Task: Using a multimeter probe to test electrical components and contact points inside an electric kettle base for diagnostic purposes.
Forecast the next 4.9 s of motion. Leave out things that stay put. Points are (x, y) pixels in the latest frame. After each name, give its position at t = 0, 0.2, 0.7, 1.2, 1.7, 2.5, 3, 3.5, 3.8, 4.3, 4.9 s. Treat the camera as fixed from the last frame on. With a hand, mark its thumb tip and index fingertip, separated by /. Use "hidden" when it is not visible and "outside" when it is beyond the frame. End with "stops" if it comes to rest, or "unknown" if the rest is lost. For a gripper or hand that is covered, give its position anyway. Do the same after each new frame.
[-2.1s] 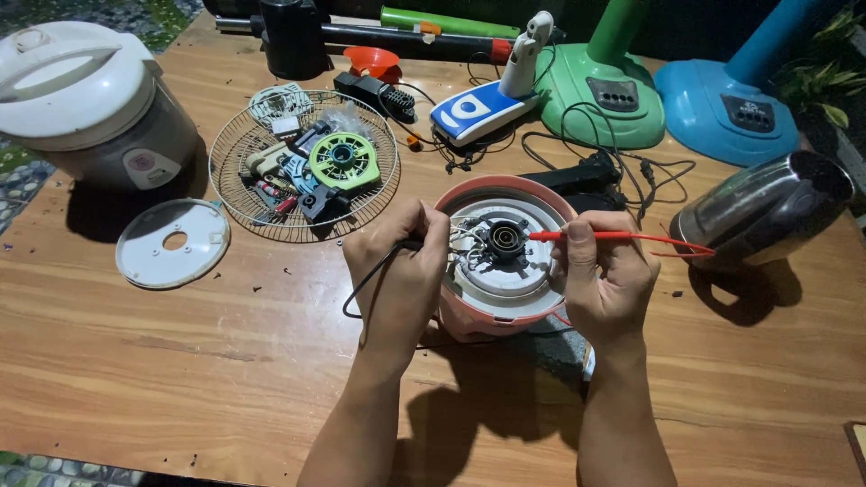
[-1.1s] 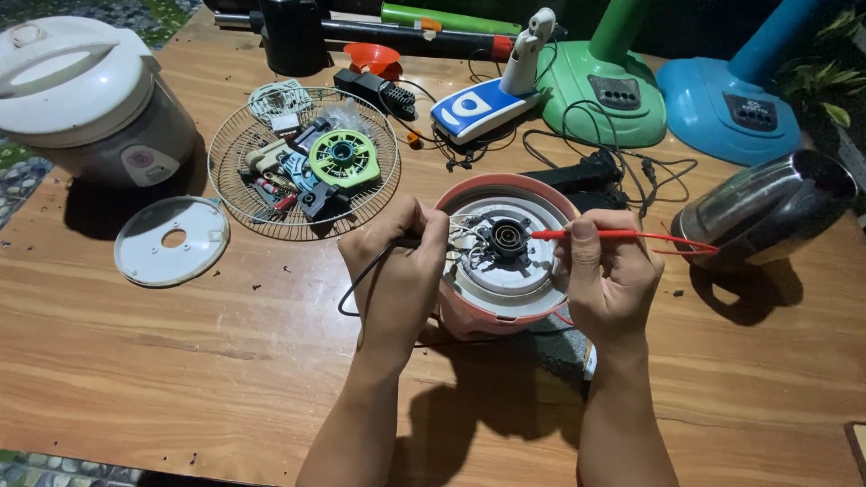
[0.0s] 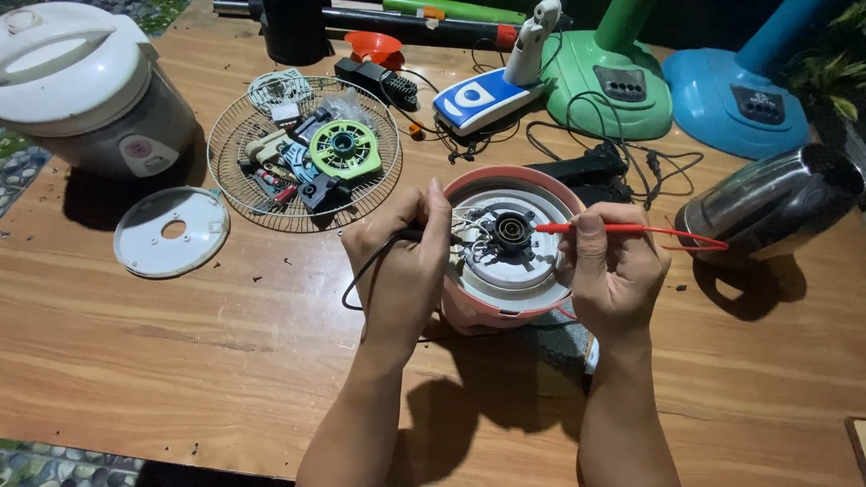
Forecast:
left hand: (435, 184)/(435, 244) (434, 187)/(434, 243) (433, 198)/(432, 244) stops

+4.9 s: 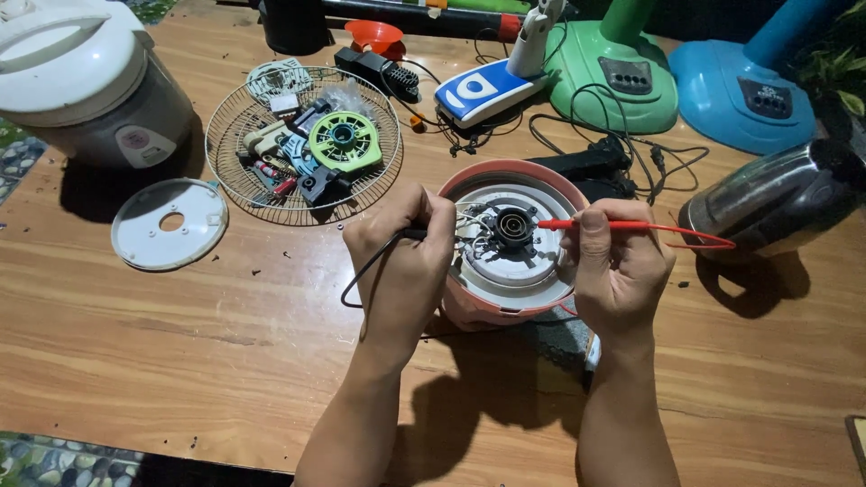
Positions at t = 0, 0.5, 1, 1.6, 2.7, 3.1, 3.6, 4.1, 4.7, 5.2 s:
left hand: (436, 196)/(433, 242) (437, 193)/(432, 239) (436, 196)/(432, 241) (438, 181)/(439, 238) (452, 172)/(428, 237) (449, 169)/(431, 235) (452, 176)/(432, 239) (441, 179)/(436, 241) (436, 195)/(427, 239) (434, 195)/(429, 238)

